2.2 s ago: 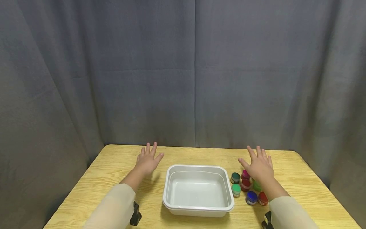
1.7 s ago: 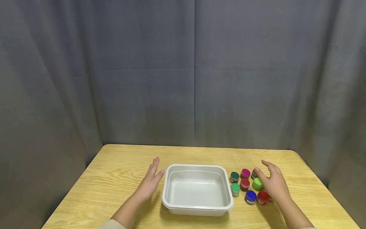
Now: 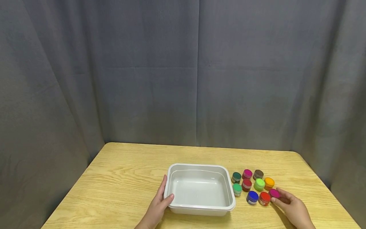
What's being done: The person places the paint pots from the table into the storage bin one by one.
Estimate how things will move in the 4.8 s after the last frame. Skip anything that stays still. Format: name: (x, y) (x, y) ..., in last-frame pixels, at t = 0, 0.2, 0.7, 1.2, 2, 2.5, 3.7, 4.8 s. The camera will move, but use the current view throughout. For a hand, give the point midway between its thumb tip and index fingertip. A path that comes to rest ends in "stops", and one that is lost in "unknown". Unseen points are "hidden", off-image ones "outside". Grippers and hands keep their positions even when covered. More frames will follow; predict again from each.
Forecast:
magenta paint pot: (274, 195) (275, 195) (271, 185) (252, 175) (212, 167) (194, 170) (178, 182) (178, 183)
right hand: (268, 187) (269, 187) (266, 178) (246, 170) (210, 162) (193, 167) (178, 180) (189, 171)

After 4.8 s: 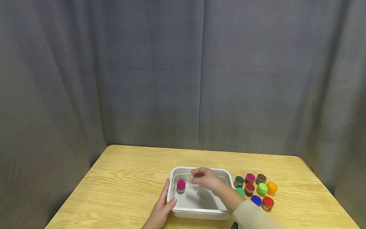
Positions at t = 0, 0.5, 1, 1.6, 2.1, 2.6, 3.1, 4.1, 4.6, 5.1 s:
bright red paint pot: (268, 204) (268, 204) (268, 204) (268, 204) (268, 204) (268, 204) (268, 203) (270, 201) (267, 190) (254, 181)
right hand: (191, 174) (204, 166) (222, 166) (246, 172) (260, 182) (263, 189) (261, 192) (262, 190) (261, 181) (248, 174)

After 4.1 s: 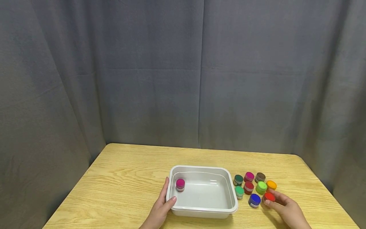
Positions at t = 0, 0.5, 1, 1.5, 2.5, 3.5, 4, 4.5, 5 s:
bright red paint pot: (269, 199) (266, 189) (253, 180) (235, 172) (201, 172) (190, 183) stops
right hand: (261, 189) (260, 180) (248, 172) (231, 166) (198, 167) (188, 179) (187, 180) (192, 177) (201, 170)

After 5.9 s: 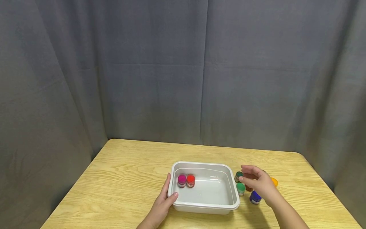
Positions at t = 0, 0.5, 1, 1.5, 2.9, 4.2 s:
blue paint pot: (256, 198) (256, 198) (256, 198) (256, 197) (255, 185) (220, 166)
right hand: (237, 169) (248, 177) (252, 185) (251, 188) (250, 179) (217, 160)

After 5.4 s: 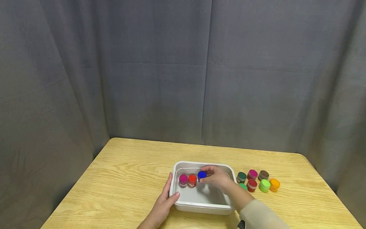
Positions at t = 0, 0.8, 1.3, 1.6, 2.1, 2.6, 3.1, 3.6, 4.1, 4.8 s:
right hand: (200, 173) (200, 177) (202, 173) (208, 169) (227, 163) (247, 162) (264, 166) (269, 173) (269, 175) (272, 174)

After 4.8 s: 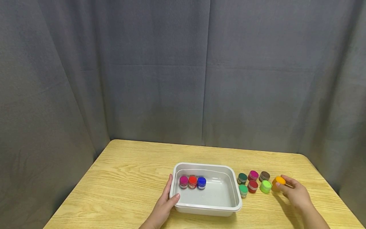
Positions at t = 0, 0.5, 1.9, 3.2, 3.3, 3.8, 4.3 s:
orange paint pot: (278, 183) (276, 174) (239, 167) (211, 176) (211, 176) (210, 181) (210, 183)
right hand: (273, 175) (270, 168) (235, 161) (207, 172) (207, 172) (208, 178) (209, 179)

